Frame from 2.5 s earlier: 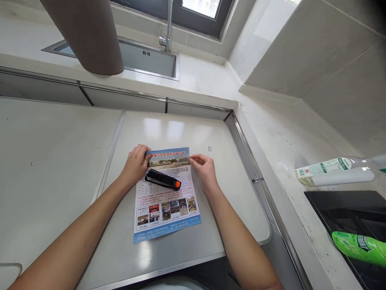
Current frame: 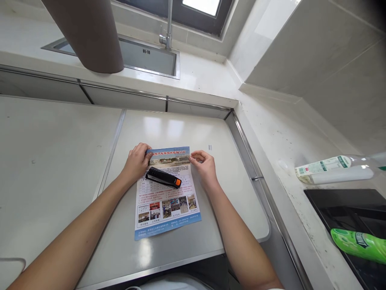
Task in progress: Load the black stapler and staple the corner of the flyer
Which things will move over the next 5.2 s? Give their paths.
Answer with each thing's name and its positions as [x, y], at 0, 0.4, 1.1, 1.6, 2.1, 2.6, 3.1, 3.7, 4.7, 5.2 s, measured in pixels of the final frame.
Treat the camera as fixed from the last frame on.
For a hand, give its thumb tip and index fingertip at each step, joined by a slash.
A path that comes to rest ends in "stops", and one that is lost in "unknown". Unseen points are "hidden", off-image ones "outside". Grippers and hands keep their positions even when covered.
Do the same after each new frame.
black stapler with orange button: [163, 177] [163, 177] [163, 177] [163, 177] [163, 177] [163, 177] [161, 176] [208, 182] [212, 181] [212, 181]
blue and white printed flyer: [166, 191] [166, 191] [166, 191] [166, 191] [166, 191] [167, 192] [166, 193] [210, 197] [213, 190] [213, 190]
left hand: [151, 152]/[151, 154] [151, 152]/[151, 154] [151, 152]/[151, 154] [151, 152]/[151, 154] [152, 153]/[152, 154] [150, 153]/[152, 148] [138, 147]/[140, 144] [138, 148]/[139, 145] [134, 144]/[141, 150] [136, 144]/[141, 151]
right hand: [189, 157]/[191, 155] [192, 156]/[192, 155] [188, 157]/[191, 155] [184, 159]/[188, 155] [183, 158]/[188, 156] [186, 156]/[191, 152] [163, 188]/[154, 170] [209, 192]/[206, 173] [231, 170]/[218, 171] [221, 172]/[215, 174]

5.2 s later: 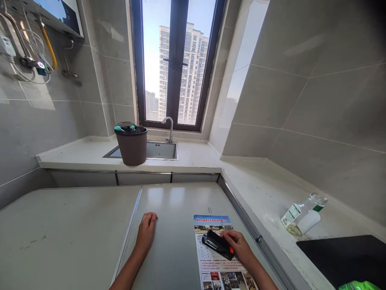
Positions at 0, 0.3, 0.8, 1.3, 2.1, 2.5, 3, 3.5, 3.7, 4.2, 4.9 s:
black stapler with orange button: [218, 244] [218, 244] [218, 244] [218, 244] [156, 248] [149, 252] stops
blue and white printed flyer: [223, 258] [223, 258] [223, 258] [223, 259] [157, 264] [150, 268] stops
left hand: [155, 214]/[157, 221] [155, 215]/[158, 220] [155, 215]/[157, 221] [153, 215]/[156, 221] [118, 213]/[112, 231] [114, 215]/[109, 233] [104, 220]/[104, 236] [105, 221]/[103, 235] [108, 221]/[106, 236] [115, 253]/[114, 270] [124, 253]/[119, 270]
right hand: [224, 233]/[221, 239] [224, 235]/[222, 239] [220, 226]/[219, 233] [209, 221]/[205, 213] [160, 227]/[154, 216] [156, 224]/[152, 212] [226, 253]/[226, 260] [223, 252]/[222, 256] [224, 252]/[222, 258] [225, 255]/[223, 261] [226, 255]/[226, 265]

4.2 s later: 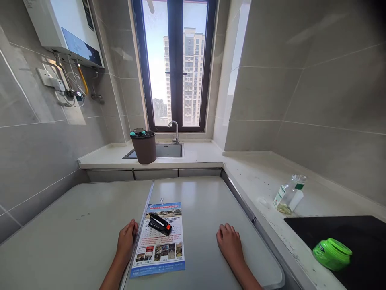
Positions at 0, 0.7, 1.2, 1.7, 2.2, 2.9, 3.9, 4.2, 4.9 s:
black stapler with orange button: [160, 224] [160, 224] [160, 224] [160, 224] [171, 227] [188, 231] [189, 232] [189, 232] [190, 236]
blue and white printed flyer: [160, 235] [160, 235] [160, 235] [160, 235] [173, 241] [189, 247] stops
left hand: [136, 219]/[136, 232] [142, 221]/[139, 233] [138, 220]/[138, 232] [136, 219]/[136, 230] [134, 220]/[135, 230] [172, 240]/[174, 229] [171, 240]/[170, 221] [171, 239]/[170, 222] [171, 238]/[171, 225]
right hand: [222, 230]/[220, 235] [222, 230]/[222, 237] [223, 230]/[223, 237] [187, 233]/[187, 228] [175, 237]/[174, 229] [196, 238]/[189, 225] [203, 233]/[199, 237] [202, 234]/[197, 230] [197, 244]/[195, 238]

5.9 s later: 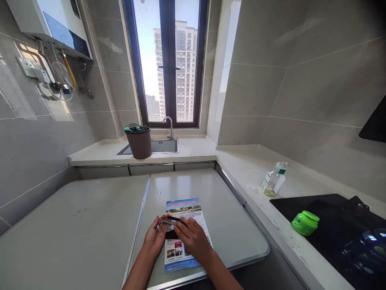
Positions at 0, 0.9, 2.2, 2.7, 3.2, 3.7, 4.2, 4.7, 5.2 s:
black stapler with orange button: [175, 226] [188, 221] stops
right hand: [181, 231]/[171, 229] [173, 241]/[170, 240] [205, 186]/[203, 187] [214, 207]/[214, 208] [216, 212]/[217, 215] [216, 212]/[217, 215] [216, 212]/[217, 215] [204, 214]/[205, 219] [192, 225]/[190, 218]

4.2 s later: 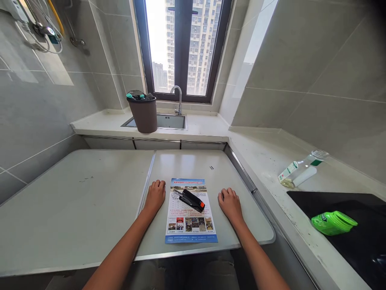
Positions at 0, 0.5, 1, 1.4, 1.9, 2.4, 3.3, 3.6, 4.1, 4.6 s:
black stapler with orange button: [192, 201] [192, 201] [192, 200] [192, 203] [192, 204] [192, 204] [195, 206] [189, 211] [209, 191] [216, 179]
left hand: [163, 188]/[165, 186] [162, 195]/[165, 194] [166, 196]/[170, 196] [174, 201]/[177, 196] [176, 202]/[178, 200] [176, 202]/[179, 199] [176, 207]/[178, 202] [175, 208]/[179, 207] [175, 200]/[174, 200] [181, 184]/[183, 181]
right hand: [221, 194]/[222, 196] [209, 195]/[210, 200] [195, 204]/[194, 197] [195, 207]/[193, 200] [194, 208]/[192, 201] [194, 208]/[193, 201] [198, 205]/[196, 199] [192, 212]/[189, 203] [207, 194]/[210, 188] [216, 181]/[218, 177]

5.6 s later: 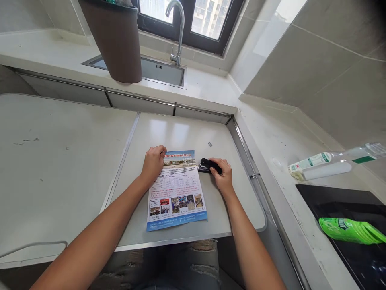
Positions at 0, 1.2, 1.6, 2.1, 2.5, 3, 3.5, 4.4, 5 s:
black stapler with orange button: [210, 167] [200, 168] [198, 169] [198, 169] [198, 170] [199, 169] [206, 162] [205, 161] [173, 180]
blue and white printed flyer: [177, 188] [175, 188] [174, 188] [174, 188] [174, 188] [174, 189] [174, 190] [171, 197] [171, 197]
left hand: [163, 153]/[168, 154] [165, 154]/[169, 156] [165, 155]/[169, 156] [165, 155]/[170, 156] [166, 155]/[169, 156] [166, 155]/[169, 156] [165, 155]/[169, 154] [100, 153]/[91, 150] [97, 155]/[90, 154]
right hand: [211, 167]/[208, 161] [201, 172]/[192, 165] [200, 171]/[191, 165] [200, 172]/[191, 165] [202, 174]/[190, 166] [203, 176]/[190, 164] [208, 166]/[208, 157] [207, 164]/[207, 158] [180, 185]/[178, 176]

